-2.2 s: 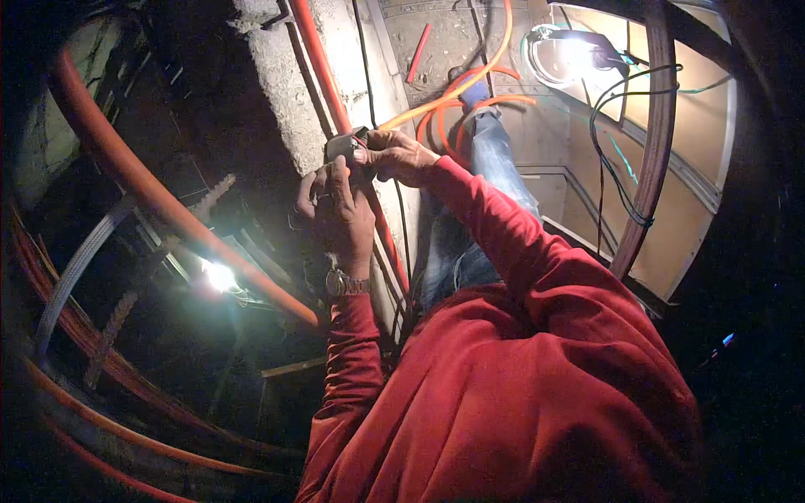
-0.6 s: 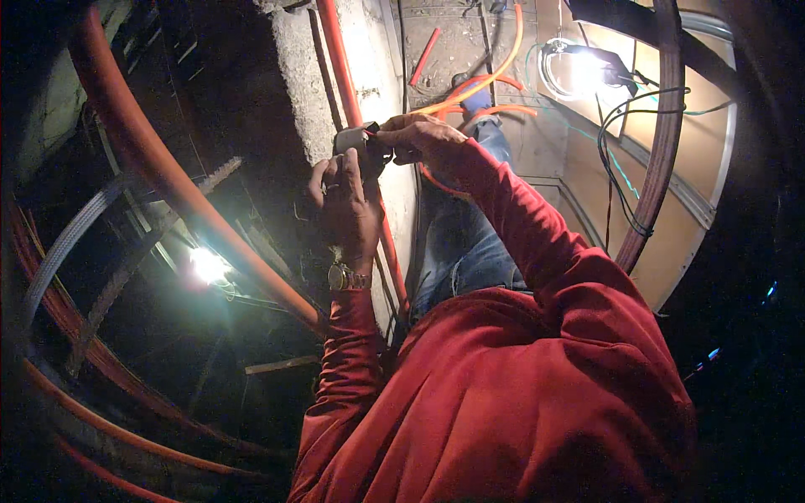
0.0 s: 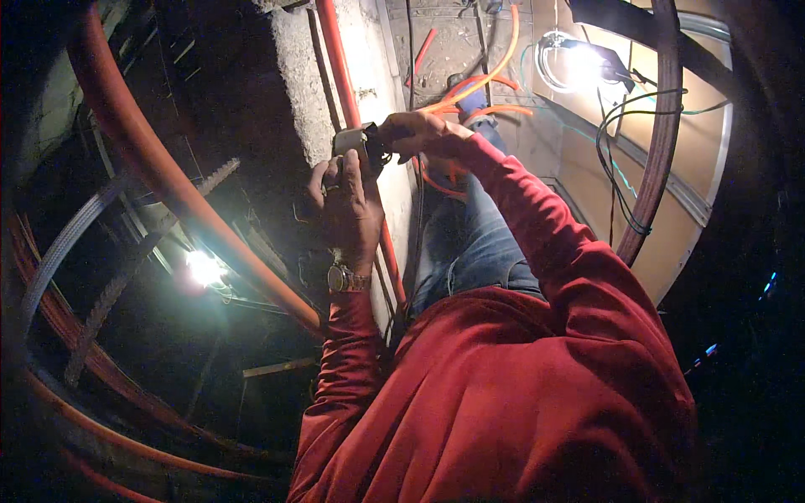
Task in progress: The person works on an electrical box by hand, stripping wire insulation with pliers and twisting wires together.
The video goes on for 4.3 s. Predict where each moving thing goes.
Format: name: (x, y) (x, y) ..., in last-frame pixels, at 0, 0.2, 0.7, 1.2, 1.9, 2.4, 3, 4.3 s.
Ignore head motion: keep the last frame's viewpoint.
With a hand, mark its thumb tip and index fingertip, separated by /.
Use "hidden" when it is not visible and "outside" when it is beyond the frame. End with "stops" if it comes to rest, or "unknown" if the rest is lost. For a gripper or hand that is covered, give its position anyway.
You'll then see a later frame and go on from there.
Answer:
red-handled combination pliers: hidden hidden hidden hidden hidden outside outside (509, 243)
left hand: (366, 177)/(350, 150) (364, 179)/(353, 151) (369, 177)/(352, 149) (364, 181)/(352, 151) (373, 180)/(358, 155) (372, 182)/(359, 156) (374, 185)/(367, 163) (490, 276)/(510, 227)
right hand: (387, 147)/(380, 142) (381, 156)/(384, 144) (398, 150)/(406, 140) (472, 73)/(475, 62) outside outside outside (498, 232)/(488, 264)

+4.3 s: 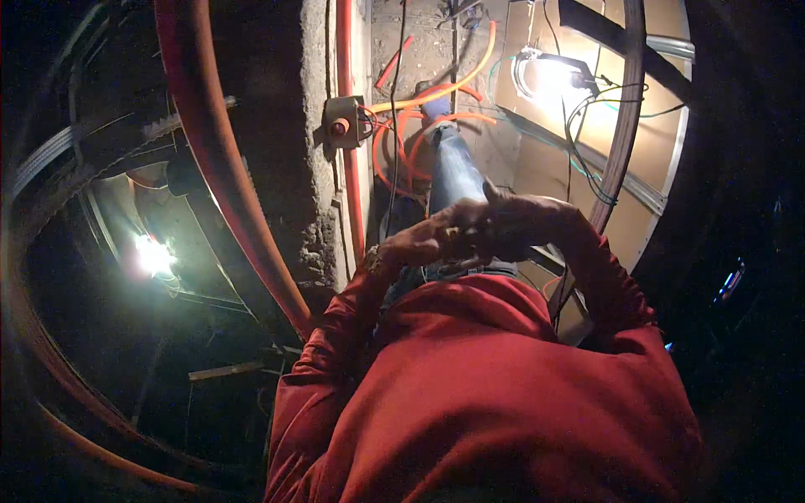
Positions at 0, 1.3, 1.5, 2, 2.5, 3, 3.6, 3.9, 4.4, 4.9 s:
red-handled combination pliers: (488, 214) (483, 175) (474, 176) (452, 163) (415, 145) (404, 137) (406, 137) (406, 138) (402, 142) (391, 142)
yellow-handled needle-nose pliers: (463, 231) (395, 196) (390, 198) (387, 196) (391, 189) (388, 180) (383, 160) (382, 159) (379, 165) (371, 167)
left hand: (468, 247)/(484, 206) (411, 214)/(411, 197) (403, 208)/(398, 203) (400, 203)/(402, 203) (402, 202)/(403, 208) (398, 190)/(407, 186) (390, 164)/(403, 168) (394, 162)/(403, 165) (391, 172)/(394, 171) (392, 175)/(388, 177)
right hand: (479, 201)/(466, 236) (479, 172)/(469, 151) (467, 179)/(463, 158) (441, 181)/(447, 166) (425, 181)/(428, 164) (421, 165)/(428, 154) (421, 163)/(421, 145) (425, 162)/(420, 142) (420, 168)/(410, 146) (401, 177)/(397, 141)

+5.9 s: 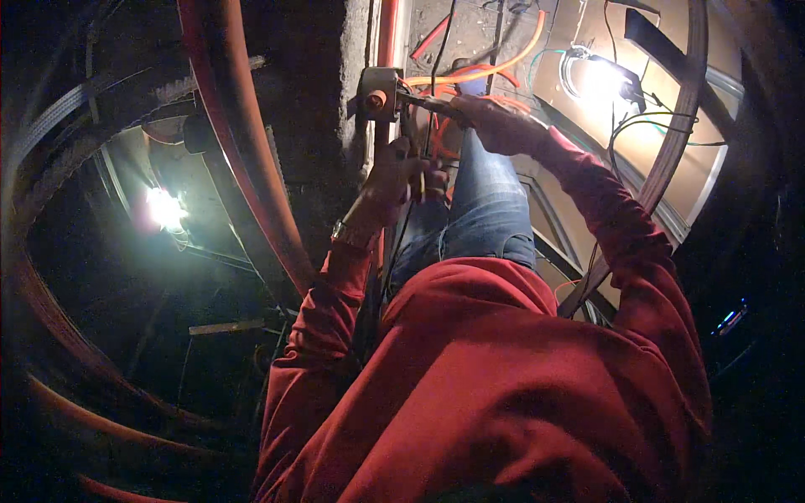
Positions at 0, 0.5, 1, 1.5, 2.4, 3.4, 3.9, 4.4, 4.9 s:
red-handled combination pliers: (435, 107) (430, 117) (433, 116) (434, 104) (481, 97) (462, 94) (443, 39) outside hidden
yellow-handled needle-nose pliers: (410, 141) (409, 143) (419, 138) (415, 137) (415, 146) (427, 185) (421, 199) (412, 210) (366, 220)
long black cable: (438, 60) (438, 60) (438, 60) (438, 60) (438, 60) (438, 60) (438, 60) outside outside
left hand: (426, 158)/(425, 150) (423, 174)/(418, 166) (426, 140)/(433, 138) (436, 146)/(428, 144) (425, 161)/(430, 150) (438, 204)/(435, 192) (430, 215)/(420, 192) (417, 235)/(405, 212) (381, 226)/(378, 213)
right hand: (467, 132)/(439, 105) (441, 148)/(442, 123) (443, 147)/(443, 117) (482, 125)/(446, 106) (509, 131)/(491, 118) (447, 113)/(438, 103) (415, 60)/(413, 51) (384, 65)/(388, 51) (276, 52)/(259, 47)

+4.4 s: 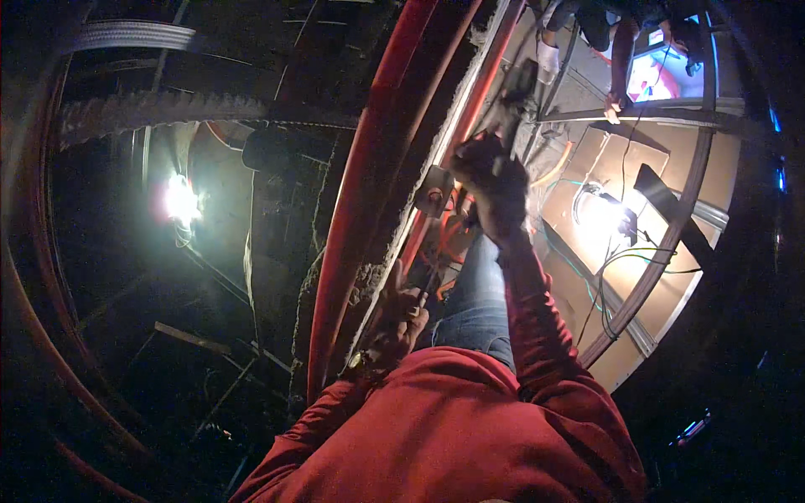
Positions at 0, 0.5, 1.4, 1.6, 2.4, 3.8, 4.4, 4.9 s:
red-handled combination pliers: (506, 126) hidden hidden hidden (433, 181) (489, 229) (478, 247) (506, 204)
yellow-handled needle-nose pliers: (421, 296) (384, 292) hidden hidden hidden (415, 299) (406, 281) (452, 240)
long black cable: (484, 113) (449, 86) (388, 47) (347, 94) (238, 103) (353, 148) stops
left hand: (420, 318)/(415, 296) (396, 301)/(395, 290) (350, 310)/(348, 294) (376, 248)/(375, 228) (177, 305)/(190, 260) (420, 308)/(407, 288) (418, 288)/(405, 279) (449, 261)/(440, 255)
right hand: (455, 171)/(461, 161) (387, 126)/(369, 111) (400, 176)/(399, 127) (404, 156)/(401, 124) (410, 217)/(398, 183) (473, 238)/(471, 232) (459, 239)/(457, 243) (484, 227)/(486, 226)

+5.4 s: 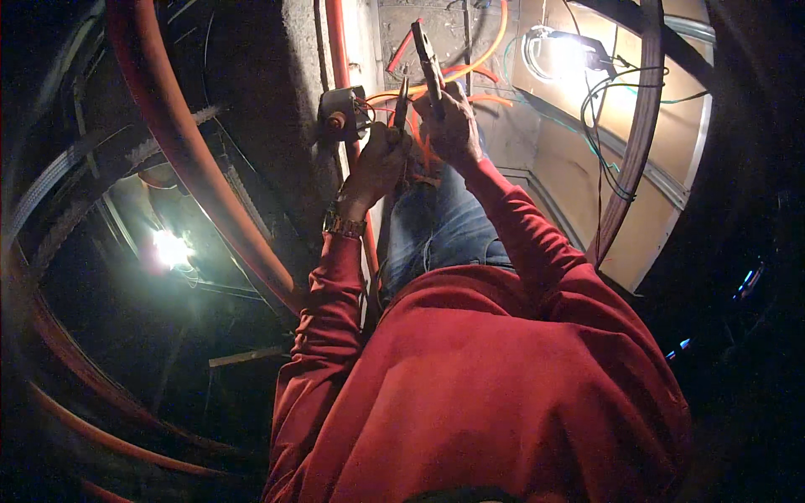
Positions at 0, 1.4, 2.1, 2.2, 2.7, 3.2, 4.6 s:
red-handled combination pliers: (430, 75) (418, 106) (439, 108) (438, 108) (479, 97) (434, 122) (449, 106)
yellow-handled needle-nose pliers: (398, 123) (398, 120) (403, 124) (406, 126) (408, 140) (391, 193) (399, 112)
left hand: (407, 139)/(399, 143) (418, 131)/(414, 135) (412, 152)/(411, 140) (416, 150)/(413, 138) (414, 163)/(406, 148) (404, 211)/(397, 188) (413, 121)/(419, 125)
right hand: (425, 109)/(424, 109) (419, 142)/(423, 108) (466, 146)/(449, 135) (463, 141)/(450, 130) (475, 123)/(461, 111) (416, 139)/(411, 138) (464, 146)/(454, 112)

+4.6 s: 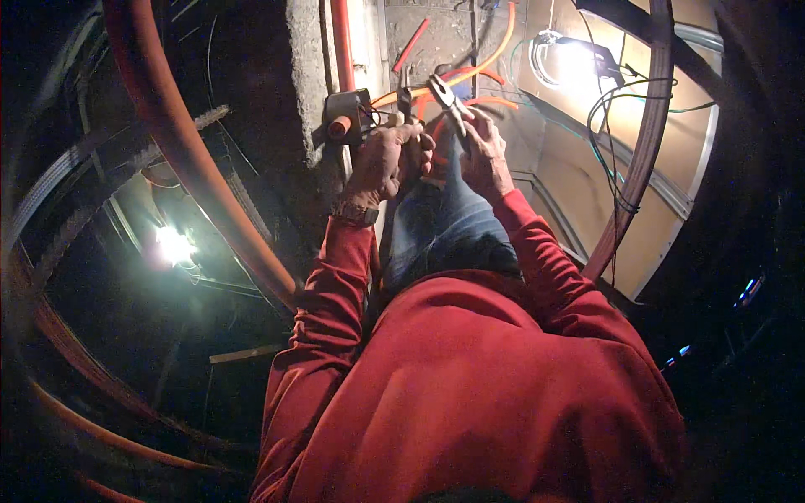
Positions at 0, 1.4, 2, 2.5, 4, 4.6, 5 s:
red-handled combination pliers: (455, 111) (491, 95) (422, 133) (417, 120) (409, 110) (414, 123) (408, 108)
yellow-handled needle-nose pliers: (405, 116) (433, 167) (405, 185) (396, 153) (388, 150) stops
left hand: (418, 126)/(425, 129) (440, 194)/(442, 179) (420, 211)/(419, 196) (414, 176)/(415, 160) (409, 167)/(403, 163) (403, 147)/(409, 145) (411, 154)/(407, 152)
right hand: (469, 151)/(459, 117) (479, 127)/(474, 108) (439, 164)/(434, 148) (451, 142)/(445, 135) (458, 116)/(430, 111) (428, 139)/(411, 115) (457, 114)/(428, 118)

